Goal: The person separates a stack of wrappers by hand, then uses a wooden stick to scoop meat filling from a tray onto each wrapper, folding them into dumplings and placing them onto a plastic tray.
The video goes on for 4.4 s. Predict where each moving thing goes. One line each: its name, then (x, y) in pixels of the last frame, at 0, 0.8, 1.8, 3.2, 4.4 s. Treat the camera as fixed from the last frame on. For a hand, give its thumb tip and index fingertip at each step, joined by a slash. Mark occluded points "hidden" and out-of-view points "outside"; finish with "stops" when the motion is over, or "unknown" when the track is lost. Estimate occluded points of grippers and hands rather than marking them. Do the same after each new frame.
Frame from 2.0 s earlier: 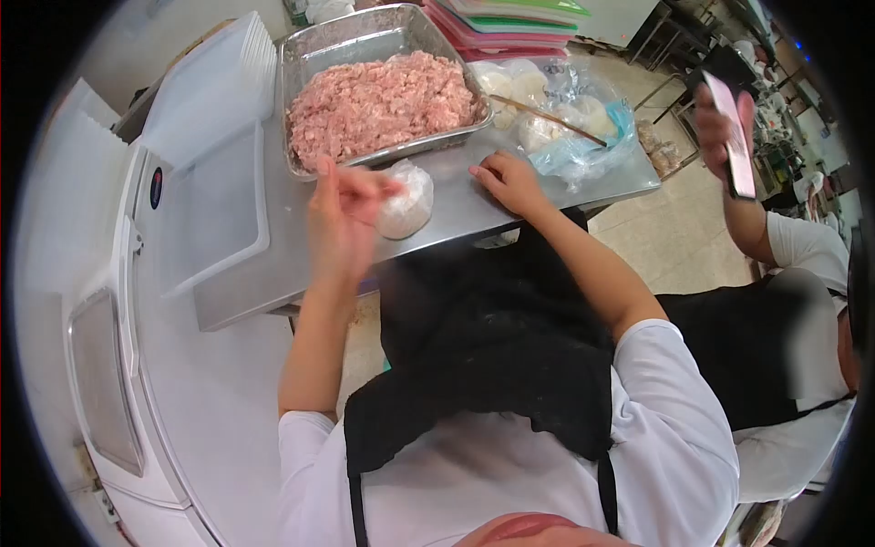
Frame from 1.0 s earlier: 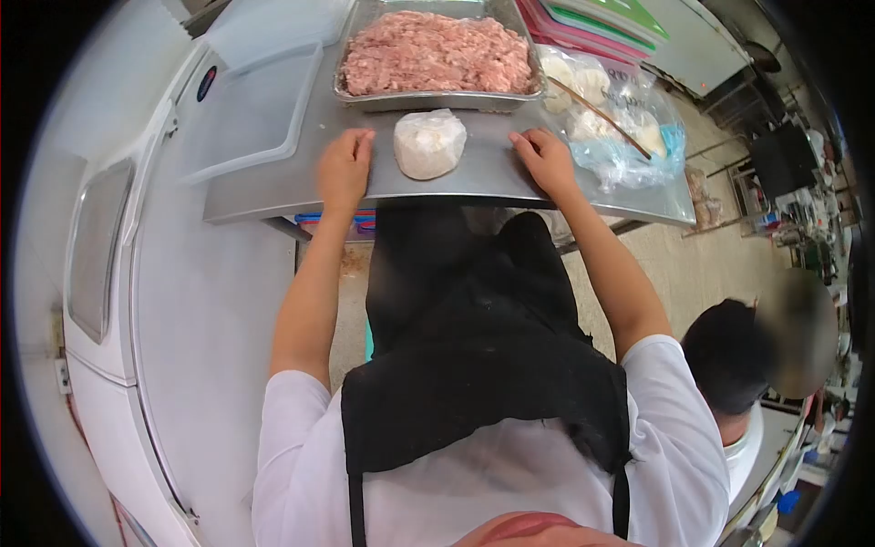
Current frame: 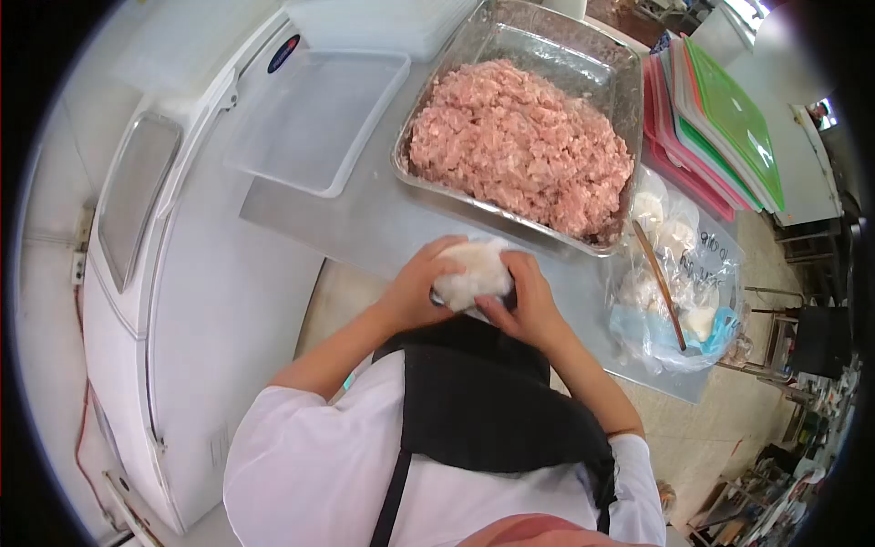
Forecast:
stack of round dumpling wrappers: (472, 273) (466, 264) (485, 268) (480, 264) (493, 268)
translucent plastic wrapping sheet: (472, 273) (464, 258) (461, 289) (434, 313) (434, 313)
left hand: (464, 307)/(463, 270) (455, 278)/(460, 247) (461, 271)/(471, 248) (466, 306)/(487, 223) (492, 282)/(496, 260)
right hand: (481, 301)/(499, 252) (496, 274)/(501, 262) (499, 300)/(501, 257) (483, 298)/(488, 263) (608, 253)/(593, 232)

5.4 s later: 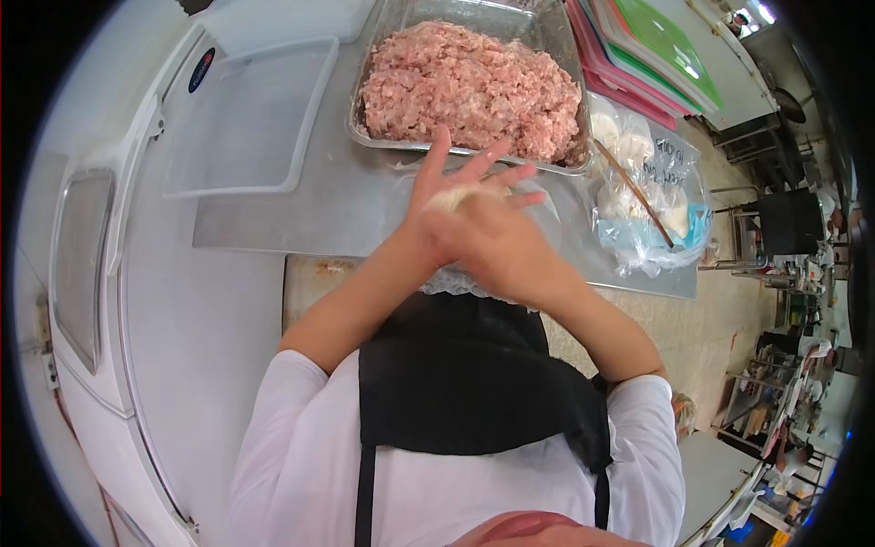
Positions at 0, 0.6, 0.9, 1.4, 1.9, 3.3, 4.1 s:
small stack of round wrappers: (462, 205) (456, 203) (438, 215) (524, 179) (463, 202) hidden hidden
flat wooden stick: (634, 193) (634, 193) (634, 193) (634, 193) (634, 193) (621, 170) (627, 174)
left hand: (435, 125)/(522, 149) (408, 124)/(508, 134) (410, 118)/(506, 128) (405, 125)/(489, 139) (312, 163)/(319, 136) outside (309, 78)/(307, 49)
right hand: (459, 244)/(429, 221) (463, 220)/(451, 190) (450, 217)/(431, 192) (534, 160)/(528, 137) (521, 182)/(516, 158) (604, 188)/(614, 174) (609, 203)/(621, 183)

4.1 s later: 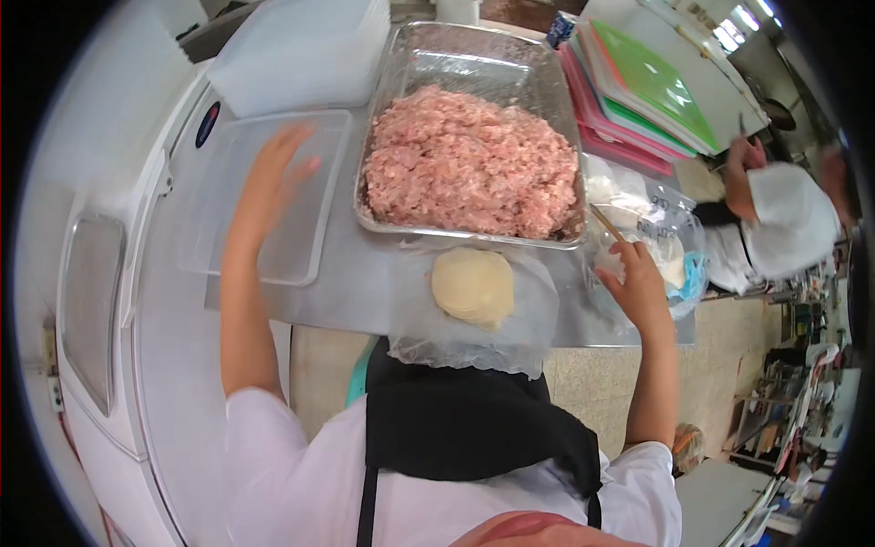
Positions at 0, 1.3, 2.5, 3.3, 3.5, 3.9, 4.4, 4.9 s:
flat wooden stick: (622, 242) (646, 267) (575, 227) (539, 241) (545, 233) (560, 228) (531, 231) (526, 214)
left hand: (313, 162)/(309, 128) (500, 315)/(506, 273) (470, 305)/(478, 288) (461, 292)/(464, 273) (462, 296)/(464, 279) (487, 306)/(491, 291) (487, 312)/(490, 295) (490, 303)/(489, 289)
right hand: (604, 272)/(616, 251) (624, 264)/(631, 250) (591, 236)/(589, 232) (571, 241)/(584, 240) (563, 233)/(574, 234) (588, 233)/(592, 230) (553, 238)/(559, 235) (551, 228)/(548, 226)

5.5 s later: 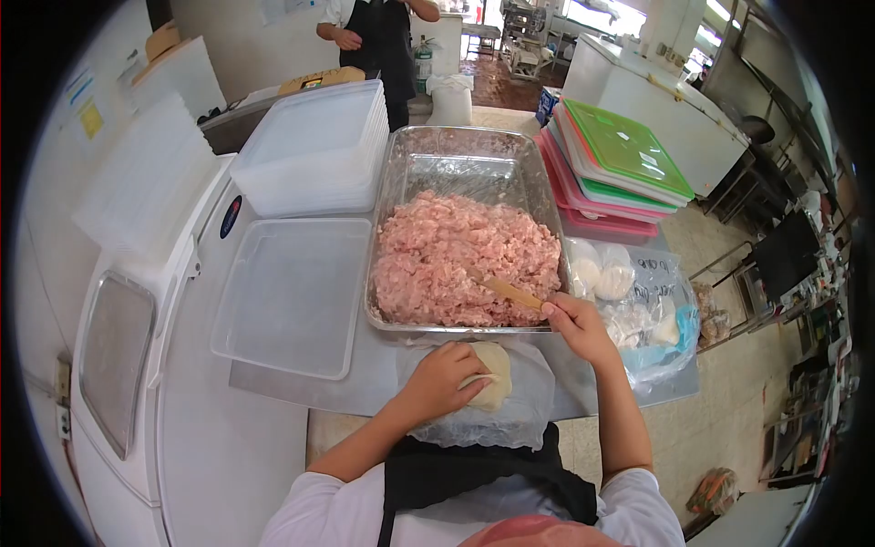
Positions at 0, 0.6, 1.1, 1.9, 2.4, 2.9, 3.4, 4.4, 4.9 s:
flat wooden stick: (525, 298) (559, 274) (517, 329) (490, 324) (493, 310) (544, 304) (518, 310) (507, 319) (512, 275)
single round dumpling wrapper: hidden hidden hidden hidden (457, 338) (394, 316) (432, 356) (443, 350) (458, 277)
left hand: (485, 384)/(485, 375) (472, 368)/(470, 363) (466, 365)/(465, 364) (469, 369)/(467, 365) (430, 315)/(442, 315) (368, 307)/(379, 288) (409, 347)/(424, 333) (427, 339)/(441, 327) (427, 262)/(449, 248)
right hand: (545, 307)/(552, 319) (575, 297)/(562, 317) (542, 337)/(546, 343) (530, 347)/(522, 326) (538, 344)/(531, 326) (573, 329)/(572, 315) (526, 312)/(540, 310) (504, 318)/(507, 317) (522, 287)/(512, 293)

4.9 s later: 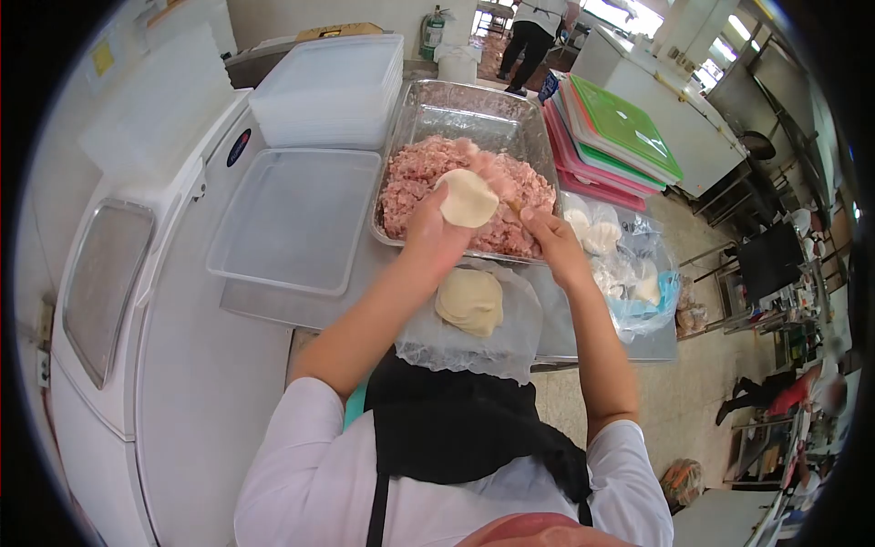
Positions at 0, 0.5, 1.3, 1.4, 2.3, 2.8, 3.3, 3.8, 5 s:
flat wooden stick: (514, 204) (494, 221) (519, 208) (527, 209) (523, 215) (528, 217) (529, 220) (527, 220) (546, 216)
single round dumpling wrapper: (466, 198) (453, 189) (483, 178) (488, 180) (496, 194) (497, 196) (499, 199) (498, 200) (518, 181)
left hand: (440, 181)/(460, 174) (410, 157)/(452, 155) (444, 135)/(484, 149) (456, 139)/(493, 147) (481, 188)/(483, 185) (474, 195)/(477, 186) (479, 203)/(474, 195) (473, 205)/(472, 197) (448, 249)/(451, 238)
right hand: (523, 214)/(512, 221) (532, 254)/(529, 240) (550, 239)/(549, 215) (559, 239)/(558, 215) (561, 240)/(556, 220) (564, 245)/(559, 225) (563, 248)/(560, 227) (562, 249)/(559, 230) (565, 242)/(567, 228)

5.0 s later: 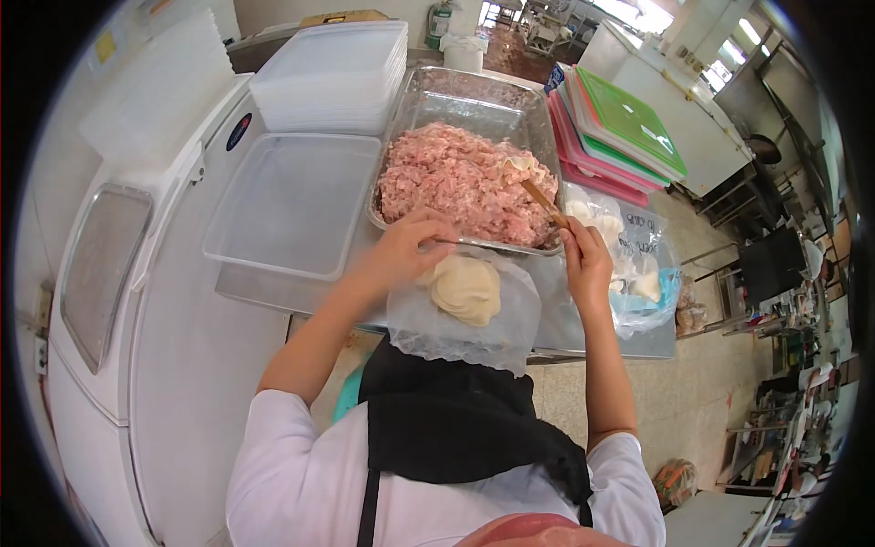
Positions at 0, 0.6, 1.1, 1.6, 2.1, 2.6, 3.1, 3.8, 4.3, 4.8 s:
flat wooden stick: (547, 205) (521, 211) (499, 247) (463, 262) (534, 231) (519, 192) (508, 206) (507, 222) (493, 254) (492, 271)
single round dumpling wrapper: (520, 168) (466, 180) (383, 197) (396, 258) (430, 177) (470, 178) (467, 187) (468, 203) (442, 224) (430, 243)
left hand: (445, 235)/(449, 224) (451, 151)/(462, 147) (380, 193)/(386, 172) (405, 274)/(404, 239) (435, 195)/(436, 155) (480, 199)/(482, 186) (477, 208)/(488, 173) (493, 233)/(496, 206) (469, 256)/(465, 241) (452, 279)/(448, 253)
right hand: (565, 233)/(568, 218) (555, 240)/(556, 224) (536, 259)/(538, 249) (492, 269)/(495, 260) (553, 239)/(555, 232) (555, 225)/(554, 204) (543, 233)/(538, 223) (547, 253)/(544, 239) (535, 294)/(537, 274) (540, 304)/(543, 282)

